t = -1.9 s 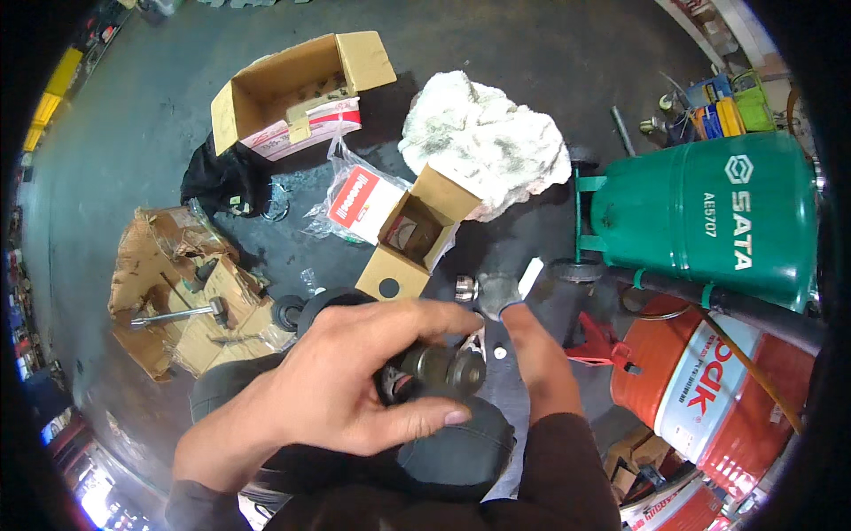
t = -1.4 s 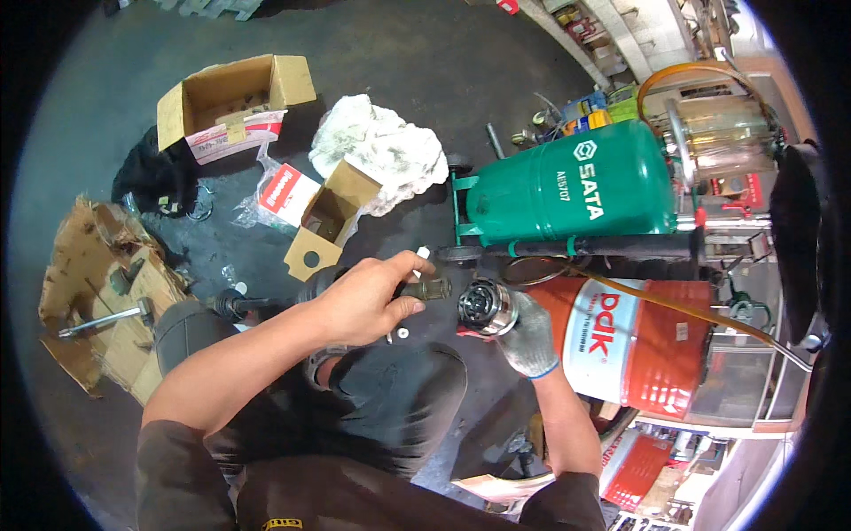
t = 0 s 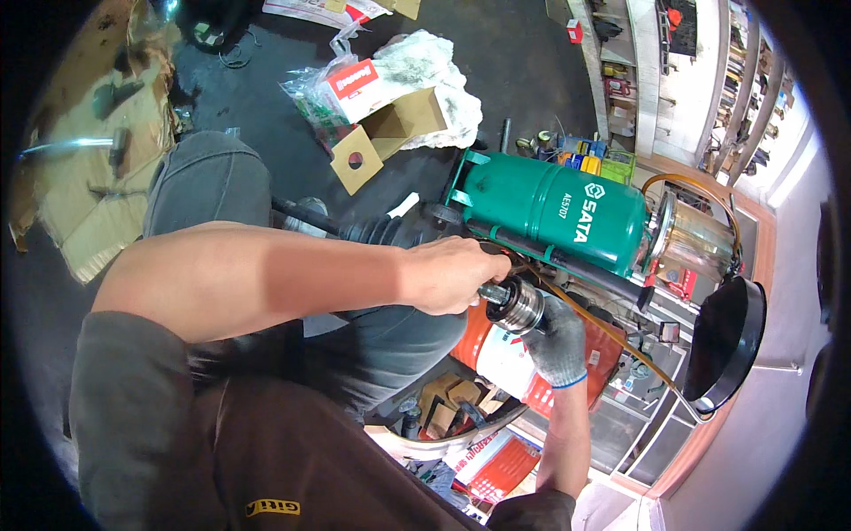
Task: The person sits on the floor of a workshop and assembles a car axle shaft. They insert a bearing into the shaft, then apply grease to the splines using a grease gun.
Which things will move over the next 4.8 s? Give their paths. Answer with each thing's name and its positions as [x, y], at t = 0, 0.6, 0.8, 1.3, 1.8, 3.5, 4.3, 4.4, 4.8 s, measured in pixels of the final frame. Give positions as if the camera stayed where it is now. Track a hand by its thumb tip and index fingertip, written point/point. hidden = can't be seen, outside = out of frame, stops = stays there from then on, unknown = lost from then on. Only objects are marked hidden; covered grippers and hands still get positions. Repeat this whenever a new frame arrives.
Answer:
black axle shaft with rubber boots: [352, 230] [354, 233] [355, 233] [358, 235] [360, 238] [360, 227] [368, 240] stops
left hand: [473, 298]/[492, 277] [470, 297]/[489, 283] [478, 298]/[499, 284] [496, 299]/[500, 287] [495, 300]/[494, 293] [457, 294]/[454, 275] [465, 284]/[460, 285] stops
right hand: [522, 324]/[528, 308] [531, 331]/[536, 309] [533, 331]/[537, 307] [535, 330]/[540, 315] [539, 328]/[542, 313] [537, 317]/[540, 304] [527, 305]/[538, 294] stops

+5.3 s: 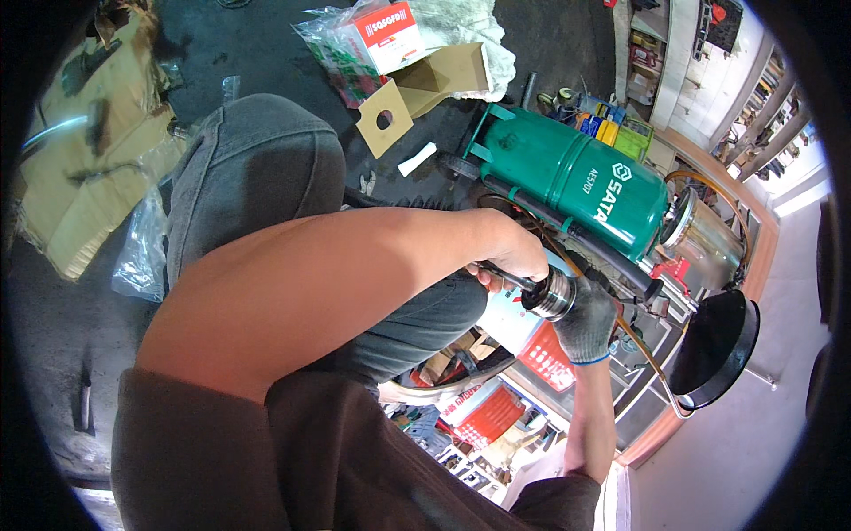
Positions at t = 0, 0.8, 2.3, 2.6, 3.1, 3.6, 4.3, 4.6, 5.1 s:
black axle shaft with rubber boots: [392, 204] [392, 209] [393, 209] [379, 214] [396, 226] [423, 240] [411, 245] [395, 233] [391, 224]
left hand: [527, 283]/[505, 290] [536, 288]/[510, 297] [529, 298]/[502, 299] [479, 283]/[475, 275] [500, 277]/[496, 275] [505, 282]/[501, 282] [498, 290]/[497, 289] [494, 287]/[490, 286] [496, 284]/[489, 283]
right hand: [554, 296]/[566, 292] [552, 302]/[566, 298] [559, 305]/[566, 300] [560, 304]/[566, 299] [548, 301]/[559, 295] [549, 306]/[563, 300] [542, 315]/[558, 307] [541, 316]/[555, 307] [543, 310]/[556, 300]

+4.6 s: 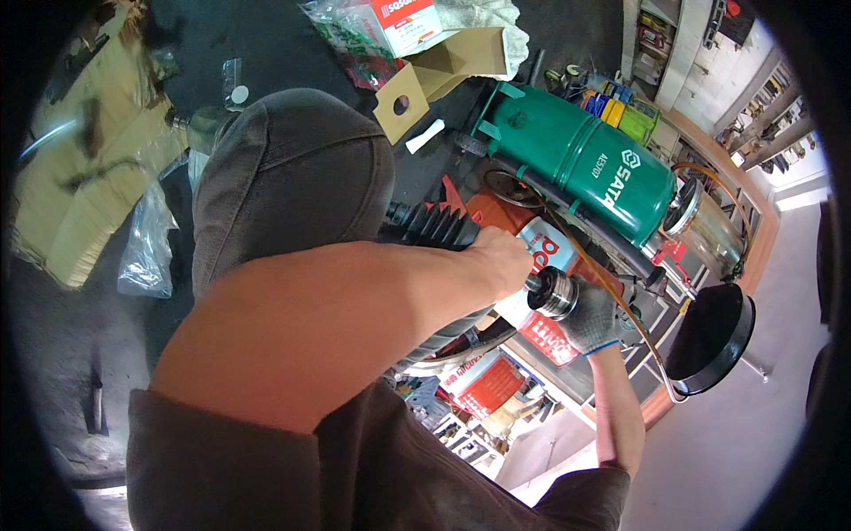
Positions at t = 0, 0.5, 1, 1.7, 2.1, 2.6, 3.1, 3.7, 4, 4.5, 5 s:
black axle shaft with rubber boots: [410, 219] [406, 210] [400, 214] [411, 233] [393, 216] [383, 179] [384, 190] [616, 318] [653, 371] [643, 409] [682, 284]
shiny steel CV joint bearing: [555, 293] [555, 287] [550, 291] [544, 300] [544, 297] [563, 261] [536, 267] [507, 281] [512, 288] [524, 308] [526, 200]
left hand: [508, 274]/[503, 272] [510, 272]/[502, 269] [506, 273]/[497, 272] [502, 284]/[497, 281] [495, 280]/[492, 272] [344, 85]/[308, 68] [252, 99]/[258, 112] unknown
right hand: [550, 301]/[563, 293] [552, 295]/[565, 286] [546, 296]/[562, 291] [536, 307]/[552, 300] [541, 303]/[555, 296] [570, 273]/[579, 264] [541, 277]/[555, 269] [495, 278]/[512, 274] [498, 282]/[522, 282] [518, 303]/[532, 299] [531, 207]/[532, 183]

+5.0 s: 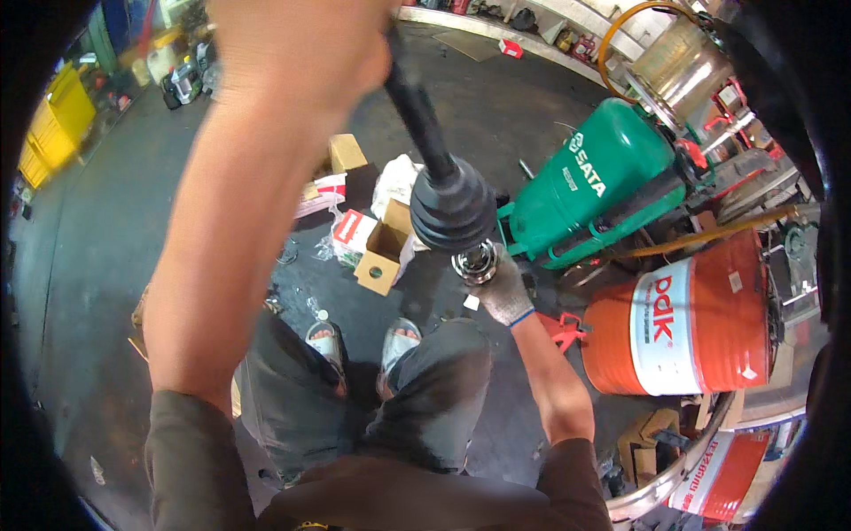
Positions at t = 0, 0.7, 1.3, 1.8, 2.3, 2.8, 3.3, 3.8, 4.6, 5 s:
black axle shaft with rubber boots: [436, 159] [430, 182] [430, 191] [433, 195] [423, 182] [426, 183] [427, 184] [411, 195] [369, 186] [334, 202]
shiny steel CV joint bearing: [475, 262] [431, 261] [429, 257] [427, 256] [422, 254] [426, 250] [425, 252] [464, 287] [473, 242] [455, 237]
left hand: outside [488, 95]/[478, 110] [499, 138]/[481, 151] [498, 156]/[482, 167] [460, 133]/[444, 143] [458, 124]/[444, 133] [471, 146]/[459, 157] [375, 110]/[367, 114] [307, 141]/[299, 149] [267, 173]/[262, 181]
right hand: [478, 262]/[470, 249] [413, 269]/[432, 250] [415, 255]/[434, 249] [419, 258]/[435, 250] [413, 256]/[429, 248] [420, 253]/[433, 243] [418, 254]/[431, 248] [456, 293]/[474, 276] [462, 256]/[478, 230] [450, 259]/[450, 228]

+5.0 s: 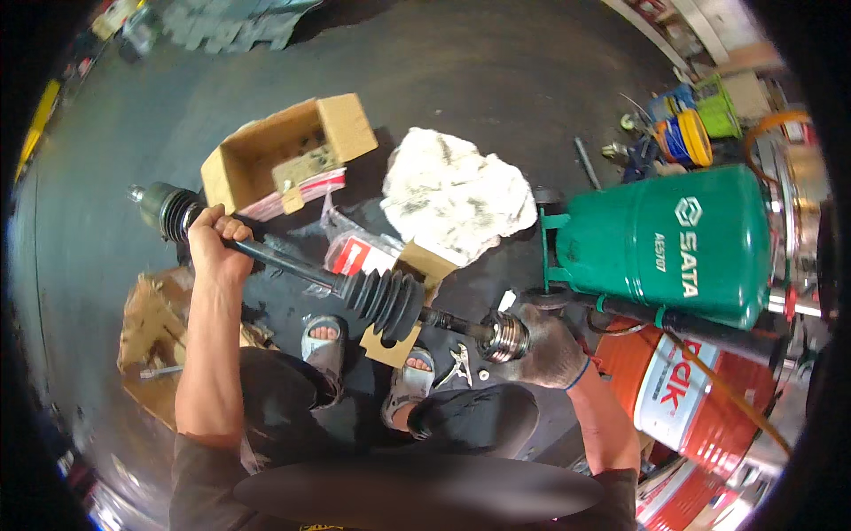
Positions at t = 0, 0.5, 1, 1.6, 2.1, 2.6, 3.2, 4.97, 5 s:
black axle shaft with rubber boots: [326, 277] [310, 363] [339, 342] [347, 326] [340, 343] [348, 279] [345, 328] [287, 279] [287, 274]
shiny steel CV joint bearing: [505, 337] [460, 374] [465, 360] [473, 367] [483, 389] [529, 233] [501, 254] [309, 156] [309, 154]
left hand: [219, 202]/[212, 223] [235, 321]/[236, 329] [299, 322]/[302, 324] [315, 304]/[320, 306] [286, 303]/[288, 303] [305, 276]/[311, 275] [309, 329]/[315, 326] [285, 328]/[294, 323] [283, 323]/[292, 318]
right hand: [492, 367]/[500, 324] [460, 402]/[456, 364] [470, 383]/[463, 356] [471, 385]/[473, 369] [485, 414]/[495, 379] [547, 256]/[525, 200] [525, 280]/[498, 227] [320, 162]/[317, 144] [320, 159]/[318, 142]

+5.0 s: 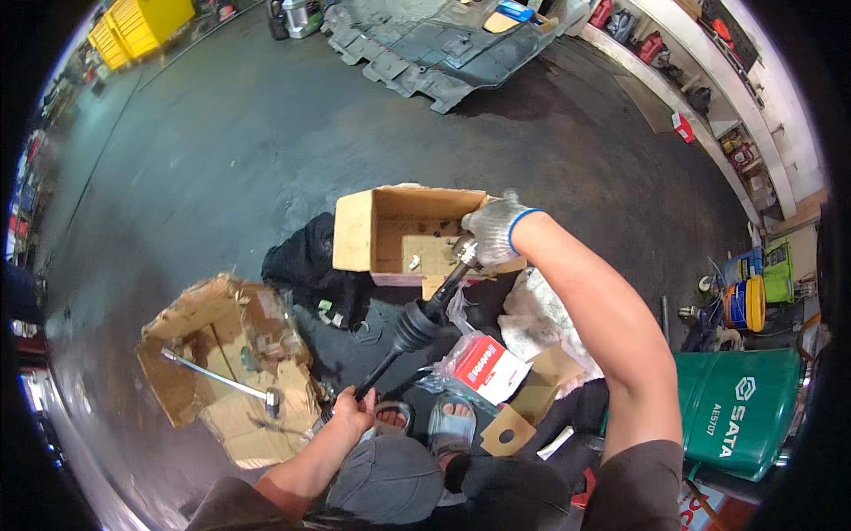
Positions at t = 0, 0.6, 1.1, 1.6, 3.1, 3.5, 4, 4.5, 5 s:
black axle shaft with rubber boots: [395, 354] [397, 322] [411, 321] [418, 327] [399, 334] [396, 330] [395, 334] [392, 335] [402, 324]
shiny steel CV joint bearing: [471, 251] [452, 239] [461, 243] stops
white grease tube: [555, 443] [555, 443] [555, 443] [555, 443] [517, 268] [441, 303] [435, 315] [456, 304] [471, 298]
left hand: [348, 386]/[359, 385] [392, 357]/[372, 341] [408, 336]/[397, 292] [472, 384]/[492, 347] [423, 340]/[410, 300] [416, 346]/[407, 300] [414, 349]/[405, 300] [411, 348]/[396, 302] [429, 353]/[413, 343]
right hand: [485, 263]/[483, 243] [461, 245]/[460, 224] [536, 421]/[531, 408] [572, 426]/[574, 422] [517, 300]/[515, 282] [461, 311]/[462, 303] [445, 327]/[452, 318] [468, 323]/[464, 316] [473, 324]/[473, 315]

